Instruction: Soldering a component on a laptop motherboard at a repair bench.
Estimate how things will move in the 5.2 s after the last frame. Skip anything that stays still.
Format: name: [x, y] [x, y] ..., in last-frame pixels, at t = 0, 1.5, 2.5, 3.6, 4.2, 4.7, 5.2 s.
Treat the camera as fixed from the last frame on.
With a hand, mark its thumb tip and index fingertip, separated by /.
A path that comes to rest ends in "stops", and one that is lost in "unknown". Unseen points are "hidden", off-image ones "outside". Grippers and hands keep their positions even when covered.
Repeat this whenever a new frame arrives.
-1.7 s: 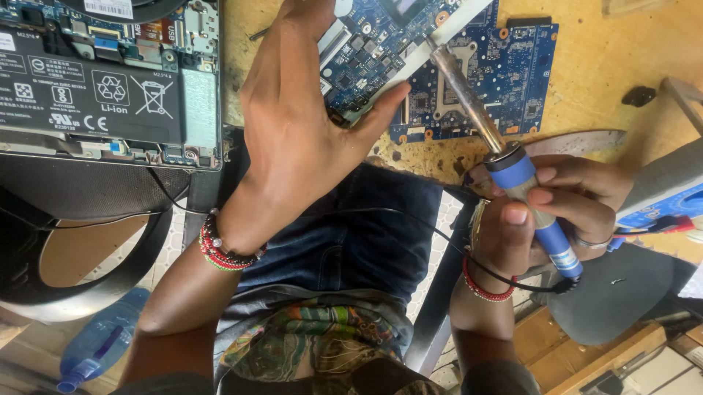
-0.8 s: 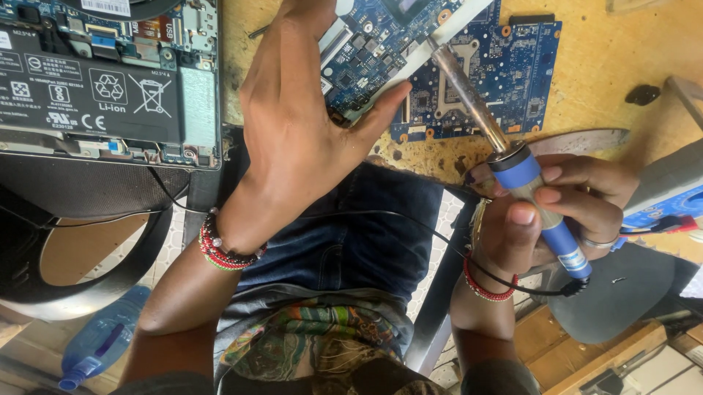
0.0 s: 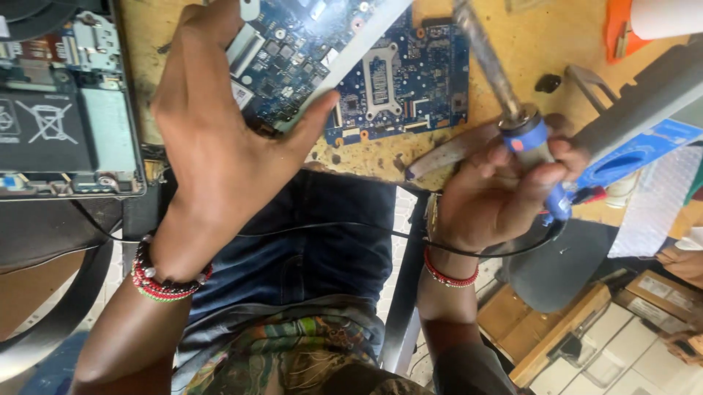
blue and gray soldering iron: [524, 132] [476, 154] [474, 157] stops
blue motherboard with silver edge strip: [308, 38] [325, 45] [327, 46] [330, 49] stops
left hand: [336, 81]/[243, 13] [332, 98]/[263, 23] [330, 101]/[269, 27] [334, 97]/[271, 28] stops
right hand: [557, 176]/[557, 155] [508, 206]/[535, 175] [502, 210]/[533, 181] [503, 212]/[533, 178] stops

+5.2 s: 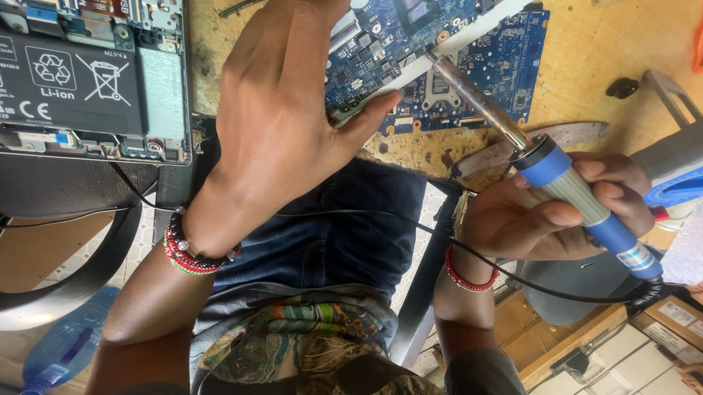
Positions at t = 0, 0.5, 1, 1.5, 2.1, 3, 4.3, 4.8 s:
right hand: [572, 226]/[613, 191] [573, 222]/[610, 187] [575, 227]/[614, 193] [568, 226]/[607, 195] [571, 226]/[607, 195] [572, 225]/[612, 195] [579, 230]/[614, 204] [570, 229]/[614, 207]

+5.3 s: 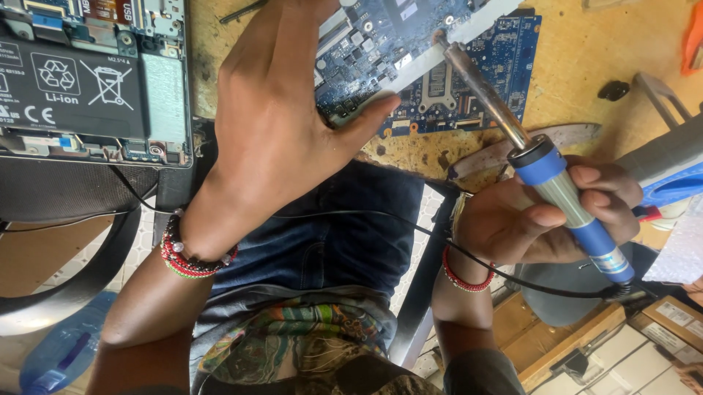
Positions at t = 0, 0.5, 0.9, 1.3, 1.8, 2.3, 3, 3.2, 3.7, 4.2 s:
blue and gray soldering iron: [537, 162] [543, 164] [557, 160] [580, 143] [557, 153] [545, 156] [537, 149] [538, 148] [539, 154] [533, 153]
blue motherboard with silver edge strip: [400, 29] [404, 20] outside outside outside outside stops
left hand: [389, 89]/[344, 1] [389, 85]/outside [389, 92]/outside [388, 90]/outside [389, 91]/outside [388, 89]/outside [389, 87]/outside [389, 86]/outside [389, 87]/outside [389, 85]/outside
right hand: [558, 222]/[599, 205] [565, 221]/[609, 206] [588, 207]/[611, 201] [555, 178]/[604, 182] [571, 196]/[601, 180] [576, 192]/[591, 172] [570, 179]/[586, 163] [575, 182]/[588, 164] [562, 198]/[586, 174] [554, 194]/[576, 178]

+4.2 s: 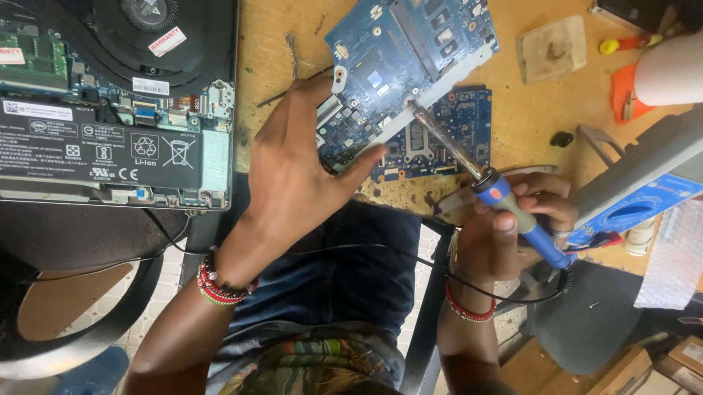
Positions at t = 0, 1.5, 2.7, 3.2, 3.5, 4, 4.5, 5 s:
blue and gray soldering iron: [491, 188] [472, 198] [459, 202] [460, 201] [462, 201] stops
right hand: [509, 217]/[527, 205] [476, 232]/[507, 233] [458, 233]/[480, 239] [459, 235]/[481, 240] [460, 235]/[483, 239] stops

